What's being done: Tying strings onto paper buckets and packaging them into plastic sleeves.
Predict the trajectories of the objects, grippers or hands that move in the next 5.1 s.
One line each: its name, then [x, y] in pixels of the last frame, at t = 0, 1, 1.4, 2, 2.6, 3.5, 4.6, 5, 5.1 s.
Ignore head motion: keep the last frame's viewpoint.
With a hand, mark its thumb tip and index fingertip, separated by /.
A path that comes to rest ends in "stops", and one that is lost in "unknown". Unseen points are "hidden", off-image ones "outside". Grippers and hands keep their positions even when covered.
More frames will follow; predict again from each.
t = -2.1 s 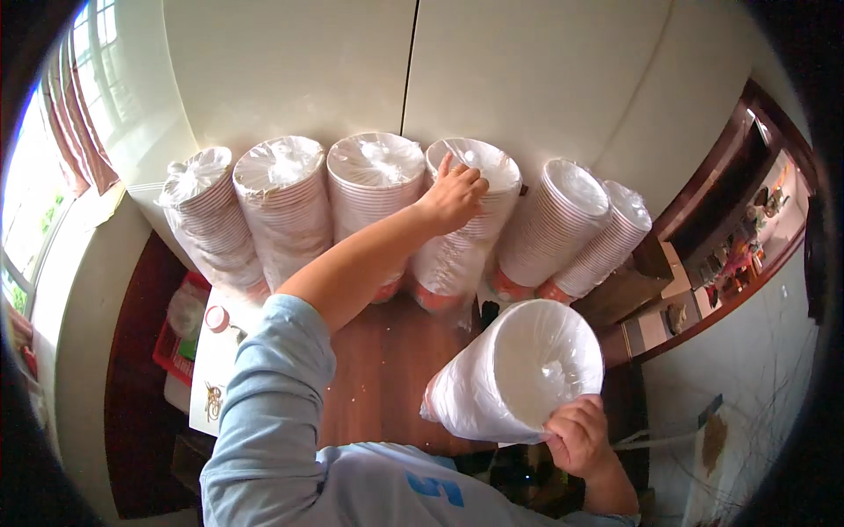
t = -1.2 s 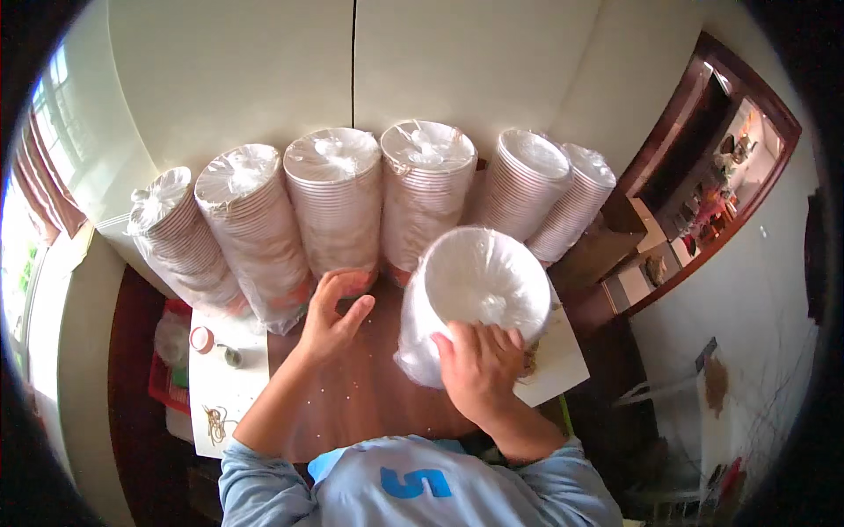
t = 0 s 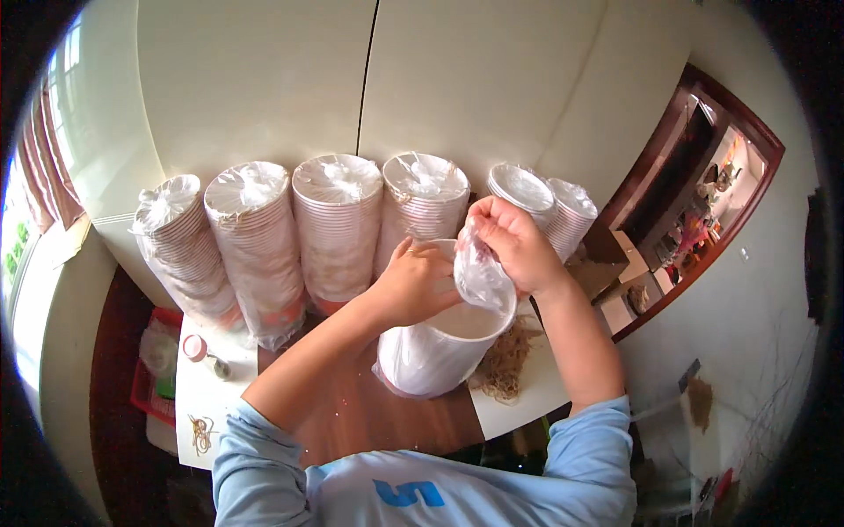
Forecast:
stack of nested paper buckets: [442, 329] [444, 319] [445, 319] [440, 321] [446, 320] [433, 323] [462, 310] [380, 286] [382, 287]
clear plastic sleeve: [459, 303] [441, 324] [446, 330] [450, 332] [443, 329] [407, 377] [384, 314] [381, 262] [389, 264]
orange paper bucket with green band: hidden hidden hidden hidden hidden hidden [359, 311] [372, 259] [380, 260]
left hand: [462, 294]/[458, 270] [393, 353]/[382, 320] [389, 327]/[375, 276] [384, 340]/[366, 298] [375, 354]/[365, 322] [370, 386]/[354, 366] [324, 334]/[320, 303] [398, 308]/[409, 241] [407, 288]/[416, 230]
right hand: [474, 219]/[468, 224] [481, 327]/[469, 314] [524, 308]/[499, 283] [503, 322]/[493, 307] [475, 334]/[465, 325] [490, 336]/[508, 308] [564, 350]/[567, 339] [445, 351]/[418, 338] [434, 348]/[405, 337]

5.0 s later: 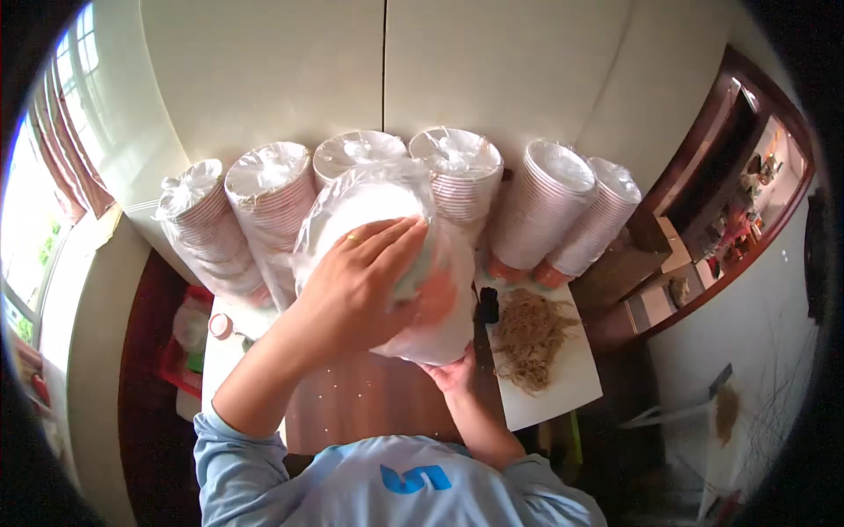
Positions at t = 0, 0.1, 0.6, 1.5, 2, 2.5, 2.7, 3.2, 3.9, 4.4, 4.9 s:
stack of nested paper buckets: [402, 270] [404, 271] [433, 286] [442, 308] stops
clear plastic sleeve: [385, 250] [396, 251] [433, 251] [468, 259] [477, 107] [458, 121] [459, 128] [467, 129] stops
orange paper bucket with green band: [385, 244] [396, 244] [436, 249] [454, 272] stops
left hand: [412, 297]/[423, 226] [425, 275]/[435, 213] [477, 283]/[484, 236] [424, 251]/[406, 218] [428, 93]/[395, 18] [349, 226]/[314, 173] [341, 294]/[318, 245] [375, 408]/[372, 394] [372, 445]/[362, 432] [353, 442]/[353, 426] [355, 445]/[351, 425]
right hand: [474, 337]/[448, 322] [462, 334]/[434, 321] [454, 340]/[447, 356] [531, 238]/[509, 224] [501, 118]/[504, 94] [464, 156]/[450, 140] [462, 174]/[454, 153] [502, 191]/[505, 183] outside [457, 421]/[466, 420] [496, 321]/[502, 316]

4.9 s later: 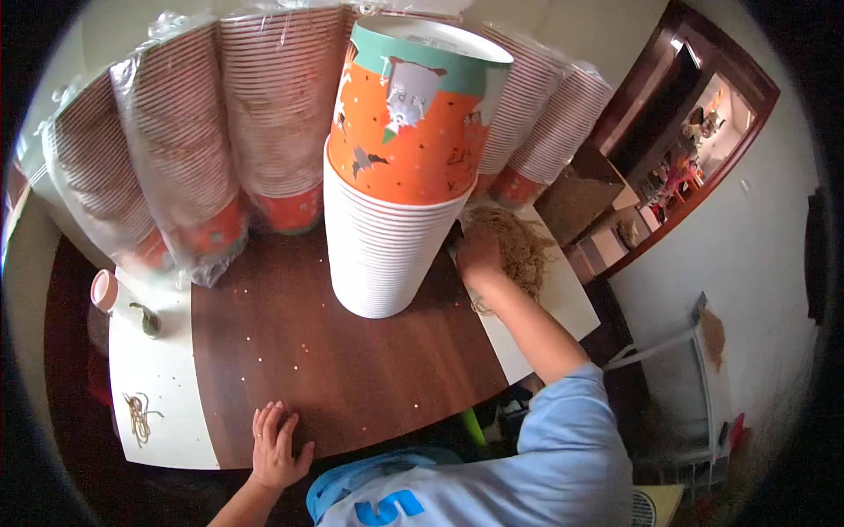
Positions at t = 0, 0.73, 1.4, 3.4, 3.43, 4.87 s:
orange paper bucket with green band: [413, 116] [413, 116] hidden hidden hidden [409, 98]
left hand: [308, 445]/[295, 418] [310, 446]/[295, 421] [301, 438]/[291, 415] [323, 447]/[318, 432] [335, 450]/[330, 436] [326, 360]/[322, 355]
right hand: [458, 250]/[464, 244] [427, 219]/[430, 208] [478, 430]/[495, 412] [424, 384]/[399, 400] [425, 367]/[396, 388] [441, 59]/[464, 37]

